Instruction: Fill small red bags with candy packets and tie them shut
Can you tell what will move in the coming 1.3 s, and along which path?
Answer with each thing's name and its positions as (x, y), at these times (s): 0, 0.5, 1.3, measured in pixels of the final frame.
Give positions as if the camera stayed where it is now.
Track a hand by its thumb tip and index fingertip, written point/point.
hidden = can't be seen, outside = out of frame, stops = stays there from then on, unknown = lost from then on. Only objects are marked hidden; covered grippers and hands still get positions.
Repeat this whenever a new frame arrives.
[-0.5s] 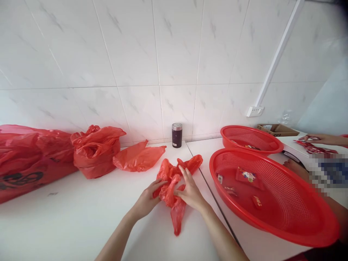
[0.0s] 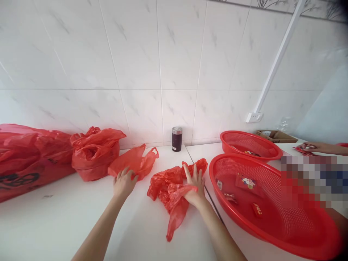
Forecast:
small red plastic bag: (132, 163) (73, 188) (132, 223)
bunch of crumpled red bags: (171, 192) (142, 160) (134, 161)
small red plastic bag: (197, 168) (164, 156) (161, 154)
left hand: (137, 174)/(135, 175) (58, 227)/(56, 231) (105, 243)/(87, 239)
right hand: (179, 186)/(185, 167) (156, 151)/(157, 146) (153, 207)/(150, 196)

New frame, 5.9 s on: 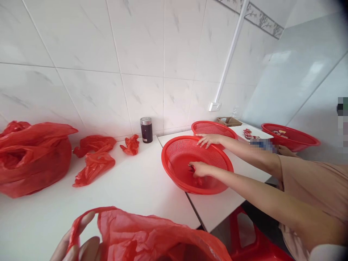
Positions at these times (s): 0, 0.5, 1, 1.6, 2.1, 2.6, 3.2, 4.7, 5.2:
small red plastic bag: hidden hidden hidden (136, 240) (108, 242) (114, 215) (111, 221) (127, 206) (130, 201)
handful of red candy packets: (193, 170) (188, 174) (187, 150) (123, 241) hidden hidden hidden hidden hidden
right hand: (196, 180)/(189, 172) (192, 184)/(186, 177) (182, 154)/(177, 151) outside/(124, 234) (171, 150)/(162, 158) (115, 155)/(93, 166) (118, 180)/(120, 175) (138, 181)/(134, 183) (148, 175)/(147, 175)

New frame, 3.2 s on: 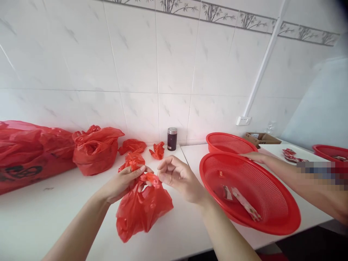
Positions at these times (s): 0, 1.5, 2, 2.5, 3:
small red plastic bag: (142, 207) (151, 202) (153, 199) stops
left hand: (145, 168)/(148, 177) (138, 188)/(142, 191) (135, 188)/(138, 191) (132, 194)/(137, 193) (126, 184)/(130, 178)
right hand: (160, 169)/(160, 167) (162, 181)/(159, 182) (171, 178)/(169, 178) (174, 178)/(172, 179) (177, 173)/(174, 176)

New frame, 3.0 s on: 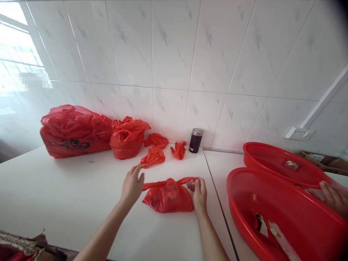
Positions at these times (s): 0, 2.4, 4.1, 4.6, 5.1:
small red plastic bag: (169, 197) (109, 164) stops
small red plastic bag: (178, 150) (155, 189) hidden hidden hidden
small dark red candy packets: (261, 224) (261, 224) (261, 224) (219, 196) (223, 189)
left hand: (146, 175)/(151, 171) (139, 178)/(139, 181) unknown
right hand: (198, 179)/(193, 181) (202, 189)/(203, 186) (227, 198)/(227, 184) (217, 206)/(216, 188) (216, 198)/(210, 188)

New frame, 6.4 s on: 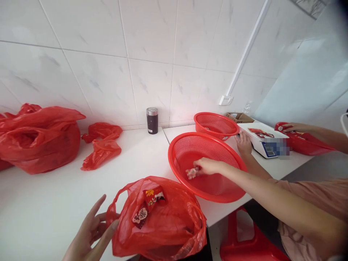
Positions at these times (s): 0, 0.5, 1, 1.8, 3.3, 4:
small red plastic bag: (159, 219) (158, 224) (152, 218) (148, 211) (111, 178) (105, 199)
small dark red candy packets: (148, 205) (140, 218) (138, 215) (146, 193) hidden hidden
long pink candy packet: (193, 173) (161, 199) (157, 203) (150, 209) hidden hidden
tiny orange-red candy packet: (202, 155) (202, 155) (202, 155) (199, 171) hidden hidden
left hand: (114, 219)/(104, 196) (115, 220)/(123, 208) (111, 216)/(117, 208) (105, 211)/(111, 203) (62, 144)/(73, 130) (92, 145)/(98, 156)
right hand: (221, 145)/(219, 141) (167, 195)/(167, 179) (134, 232)/(142, 193) (199, 155)/(200, 159) (117, 112)/(104, 105) (111, 145)/(101, 144)

